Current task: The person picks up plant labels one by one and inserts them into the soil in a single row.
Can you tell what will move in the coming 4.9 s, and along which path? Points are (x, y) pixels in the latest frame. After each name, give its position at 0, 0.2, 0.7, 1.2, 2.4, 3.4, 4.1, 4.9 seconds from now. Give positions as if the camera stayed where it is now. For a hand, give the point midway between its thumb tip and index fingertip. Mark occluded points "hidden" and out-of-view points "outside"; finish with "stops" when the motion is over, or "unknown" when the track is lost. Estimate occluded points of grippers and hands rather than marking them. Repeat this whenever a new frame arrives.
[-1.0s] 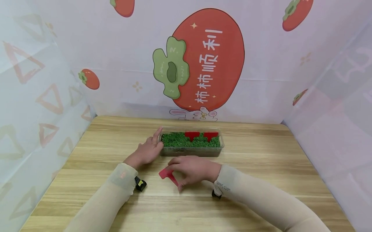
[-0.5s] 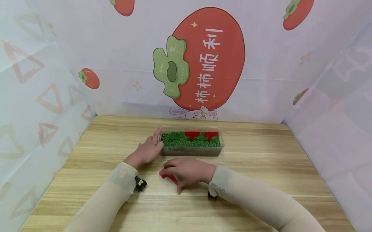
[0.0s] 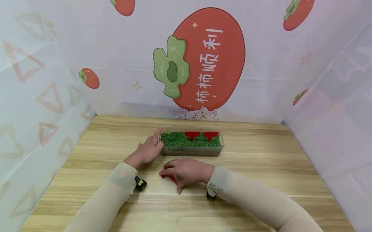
red T-shaped plant label: (170, 177) (170, 177) (171, 175) (171, 175) (172, 173) (177, 173) (176, 163) (176, 144)
right hand: (166, 185) (166, 185) (165, 183) (165, 183) (165, 181) (169, 171) (171, 160) (171, 142)

